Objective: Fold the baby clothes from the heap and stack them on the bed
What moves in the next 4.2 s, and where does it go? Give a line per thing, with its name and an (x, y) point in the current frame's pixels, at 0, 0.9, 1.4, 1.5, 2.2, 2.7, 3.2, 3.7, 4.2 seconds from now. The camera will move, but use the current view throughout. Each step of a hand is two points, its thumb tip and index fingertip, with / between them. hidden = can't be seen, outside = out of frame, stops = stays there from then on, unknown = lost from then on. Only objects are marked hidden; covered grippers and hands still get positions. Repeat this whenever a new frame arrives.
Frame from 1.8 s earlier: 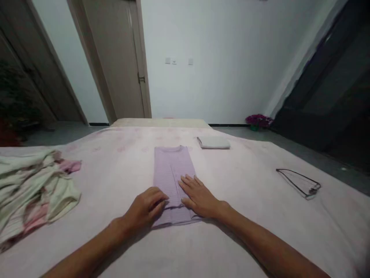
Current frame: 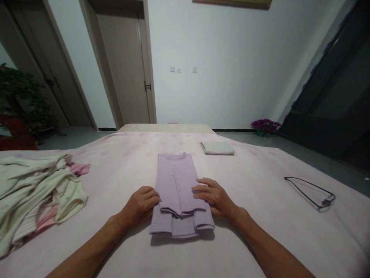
lilac baby top: (179, 191) (175, 179) (176, 178) (176, 178) (175, 179) (176, 176) (175, 184) (175, 178) (173, 175)
left hand: (157, 206)/(161, 206) (160, 174)/(159, 182) (161, 180)/(165, 171) (167, 187)/(171, 175) (149, 202)/(163, 181) (155, 191)/(162, 183) (156, 198)/(164, 187) (154, 185)/(157, 180) (155, 172)/(152, 165)
right hand: (202, 205)/(194, 199) (193, 172)/(193, 178) (193, 175)/(189, 165) (187, 182)/(183, 169) (201, 201)/(190, 178) (202, 192)/(190, 180) (198, 198)/(188, 184) (192, 187)/(189, 180) (191, 169)/(190, 165)

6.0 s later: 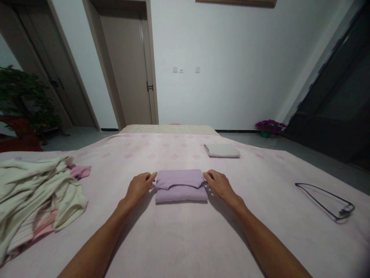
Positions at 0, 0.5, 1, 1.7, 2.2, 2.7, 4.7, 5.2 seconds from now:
lilac baby top: (180, 185) (181, 186) (181, 186) (181, 186) (184, 188) (184, 199) (225, 144) (225, 146)
left hand: (157, 174)/(154, 184) (160, 178)/(157, 184) (160, 183)/(157, 186) (163, 201)/(172, 184) (163, 177)/(165, 174) (168, 186)/(161, 176) (161, 184)/(162, 174) (161, 184)/(162, 174)
right hand: (205, 174)/(206, 181) (199, 178)/(201, 177) (206, 176)/(207, 179) (198, 203)/(192, 181) (207, 171)/(204, 163) (206, 175)/(204, 173) (228, 143)/(229, 141) (225, 146)/(226, 143)

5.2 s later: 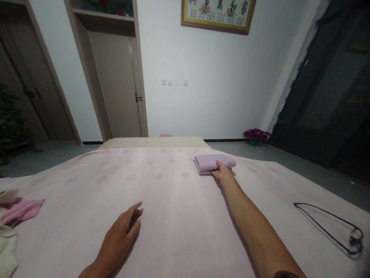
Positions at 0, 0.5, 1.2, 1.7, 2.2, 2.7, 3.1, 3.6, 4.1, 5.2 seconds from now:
cream patterned baby shirt with purple collar: outside outside outside outside outside outside outside (117, 231) (119, 228) (119, 228)
left hand: (137, 220)/(139, 204) (138, 221)/(143, 210) (139, 221)/(145, 217) (135, 223)/(144, 216) (61, 200)/(66, 187) outside outside/(5, 178) (110, 218)/(116, 217) (107, 231)/(113, 221) (105, 229)/(112, 221)
right hand: (215, 161)/(215, 158) (210, 164)/(208, 157) (207, 172)/(208, 162) (184, 203)/(184, 190) (179, 212)/(178, 199) (179, 211)/(179, 199) (180, 212)/(179, 200) (185, 206)/(182, 202) stops

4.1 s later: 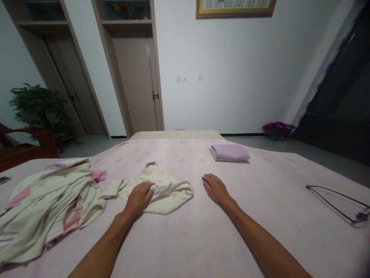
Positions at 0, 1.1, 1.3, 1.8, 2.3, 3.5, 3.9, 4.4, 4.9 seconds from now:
cream patterned baby shirt with purple collar: (158, 192) (158, 192) (158, 192) (158, 192) (158, 192) (173, 179) (175, 191) (170, 200) (172, 190)
left hand: (154, 189)/(156, 185) (153, 188)/(155, 185) (153, 187)/(155, 185) (152, 188)/(155, 185) (152, 188)/(154, 183) (138, 180)/(139, 181) (177, 179)/(177, 168) (166, 165)/(164, 171) (160, 153)/(160, 153)
right hand: (205, 182)/(202, 179) (206, 182)/(202, 179) (206, 182)/(202, 179) (206, 185)/(202, 180) (207, 185)/(203, 180) (198, 157)/(194, 154) (185, 159)/(182, 158) (195, 179)/(196, 186) (183, 187)/(182, 186)

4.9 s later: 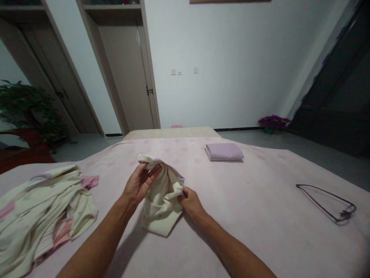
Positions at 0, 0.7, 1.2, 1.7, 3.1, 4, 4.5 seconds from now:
cream patterned baby shirt with purple collar: (163, 198) (173, 207) (171, 211) (176, 193) (182, 202) stops
left hand: (149, 162)/(149, 162) (143, 165)/(139, 169) (150, 175)/(144, 181) (157, 161)/(153, 157) (175, 182)/(178, 181) (130, 192)/(131, 192) (130, 177)/(128, 179)
right hand: (174, 194)/(174, 192) (205, 164)/(203, 161) (206, 185)/(204, 187) (219, 159)/(219, 162) (200, 176)/(202, 168) (209, 174)/(210, 167) (210, 174)/(210, 167)

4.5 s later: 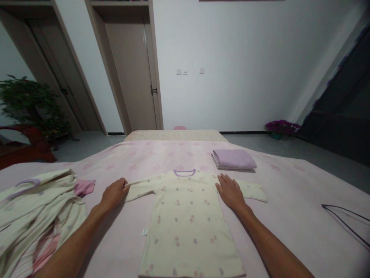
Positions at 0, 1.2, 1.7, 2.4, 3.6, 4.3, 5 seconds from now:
left hand: (128, 185)/(127, 187) (174, 175)/(174, 167) (184, 203)/(184, 189) (161, 208)/(165, 207) (149, 189)/(148, 191) (165, 182)/(167, 177) (158, 183)/(159, 174)
right hand: (218, 185)/(219, 177) (197, 172)/(195, 166) (187, 205)/(186, 188) (195, 250)/(186, 222) unknown

